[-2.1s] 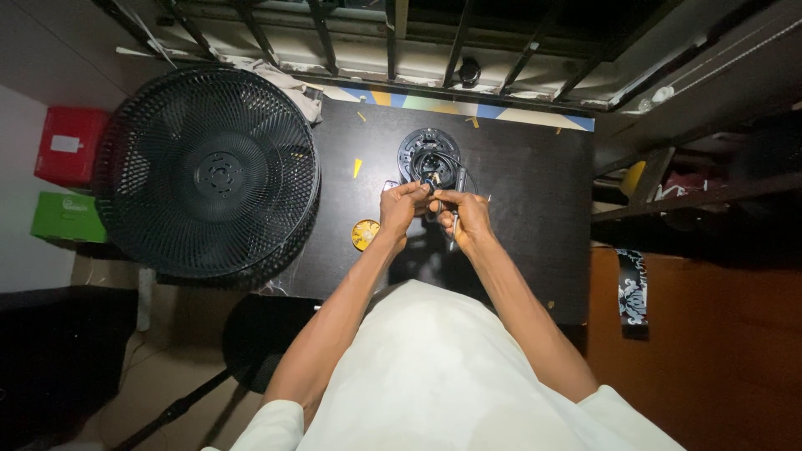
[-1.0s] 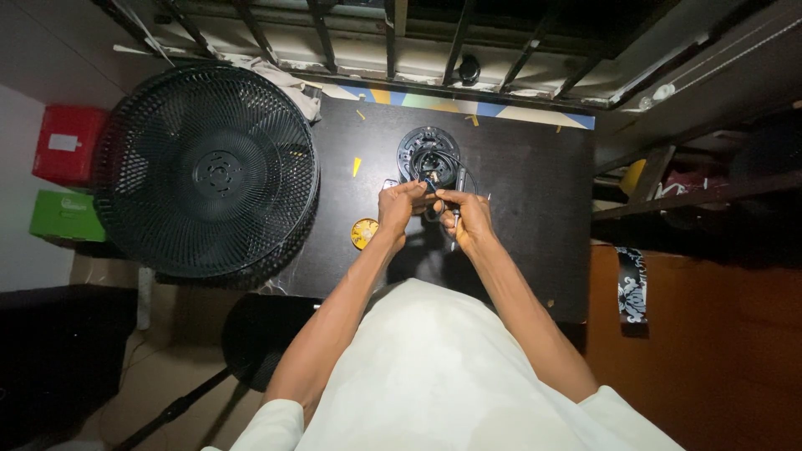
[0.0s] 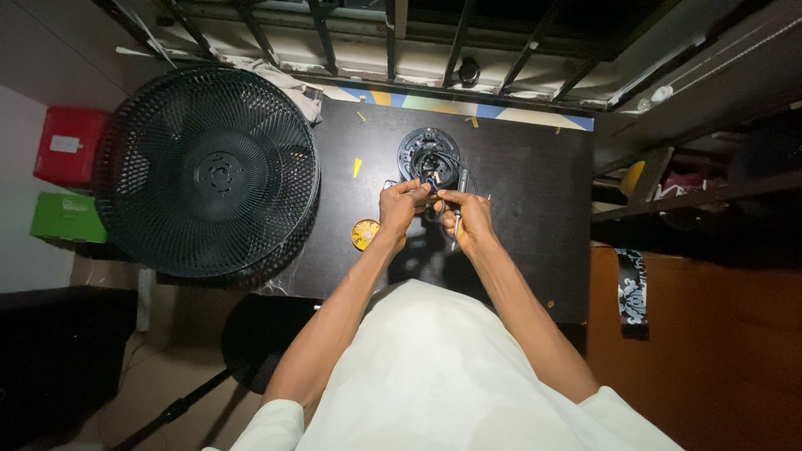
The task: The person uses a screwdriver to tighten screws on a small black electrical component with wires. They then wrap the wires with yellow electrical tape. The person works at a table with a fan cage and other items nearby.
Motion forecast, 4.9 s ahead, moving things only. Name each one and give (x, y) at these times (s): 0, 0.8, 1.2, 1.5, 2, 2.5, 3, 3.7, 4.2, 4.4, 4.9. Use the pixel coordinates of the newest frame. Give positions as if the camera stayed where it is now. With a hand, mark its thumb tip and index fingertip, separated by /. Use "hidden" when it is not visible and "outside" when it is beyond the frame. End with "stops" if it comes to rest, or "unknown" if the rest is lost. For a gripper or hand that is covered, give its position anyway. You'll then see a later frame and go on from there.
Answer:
right hand: (444, 193)/(440, 197) (442, 191)/(437, 198) (440, 194)/(440, 199) (436, 198)/(437, 202) (438, 198)/(437, 203) (436, 201)/(432, 200) (438, 189)/(437, 193) (440, 186)/(442, 192) (434, 189)/(436, 195) (428, 200)/(436, 193) (432, 194)/(431, 197)

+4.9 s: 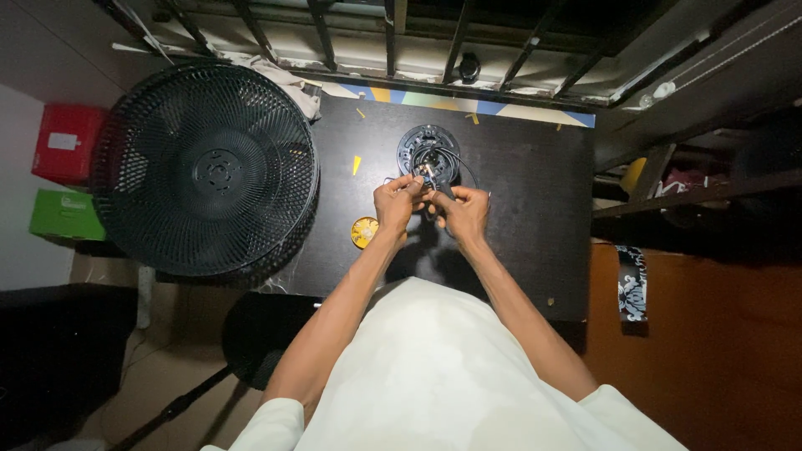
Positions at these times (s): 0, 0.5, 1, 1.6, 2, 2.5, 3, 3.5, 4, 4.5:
left hand: (419, 180)/(418, 178) (423, 181)/(422, 178) (421, 181)/(428, 184) (423, 184)/(429, 184) (425, 184)/(429, 185) (426, 186)/(431, 189) (424, 185)/(428, 186) stops

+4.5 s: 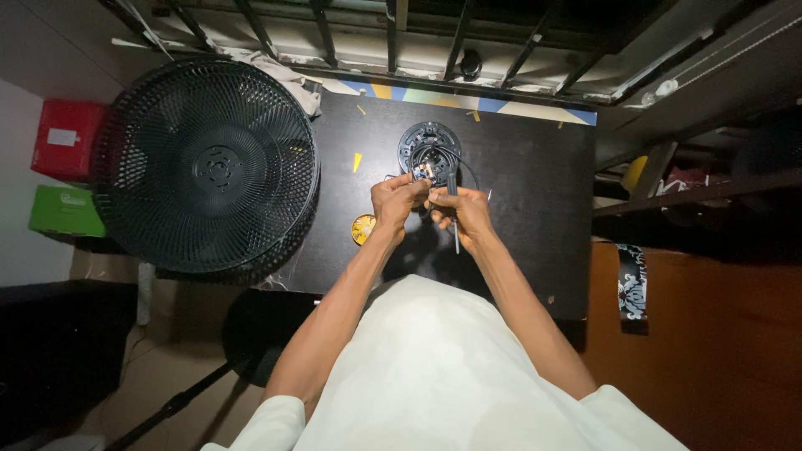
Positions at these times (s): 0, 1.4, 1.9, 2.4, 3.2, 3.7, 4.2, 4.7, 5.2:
black-handled screwdriver: (454, 207) (469, 194) (482, 174) (478, 174) (475, 177) (468, 176) (465, 175) stops
right hand: (434, 196)/(431, 196) (488, 177)/(460, 187) (475, 171)/(474, 162) (465, 171)/(466, 162) (459, 174)/(474, 160) (474, 168)/(480, 154) (469, 174)/(484, 136) (461, 168)/(476, 137) (461, 164)/(473, 146)

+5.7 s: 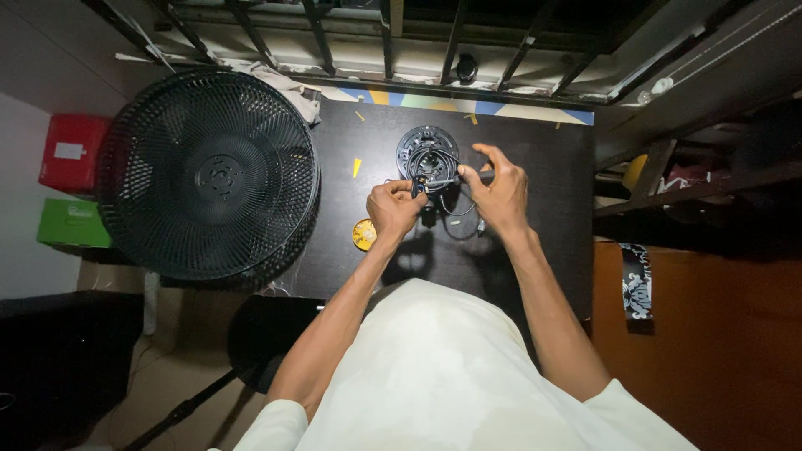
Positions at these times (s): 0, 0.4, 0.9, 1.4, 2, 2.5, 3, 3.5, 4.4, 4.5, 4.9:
right hand: (461, 168)/(474, 146) (466, 178)/(476, 140) (469, 181)/(477, 140) (470, 172)/(481, 133) (466, 178)/(476, 139) (466, 166)/(472, 158) (467, 176)/(475, 149) (471, 185)/(481, 139) stops

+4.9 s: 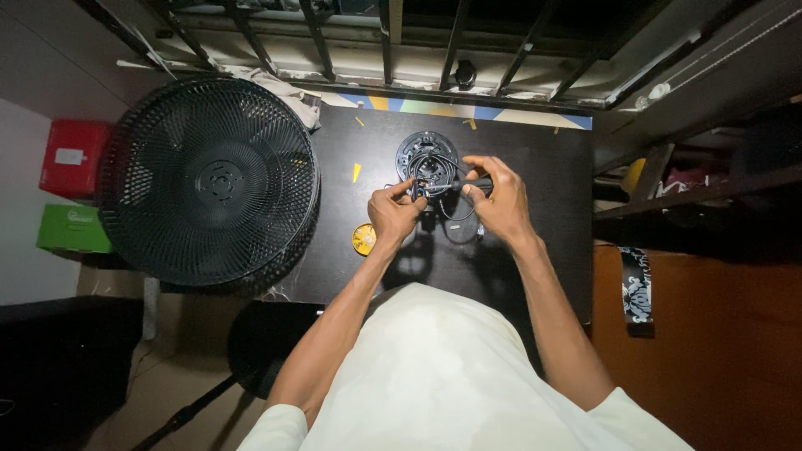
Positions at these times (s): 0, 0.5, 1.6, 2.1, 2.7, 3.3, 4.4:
right hand: (466, 189)/(465, 160) (467, 176)/(468, 170) (467, 190)/(474, 153) (469, 172)/(472, 170) (466, 183)/(473, 165) (468, 191)/(476, 165) (460, 186)/(460, 181)

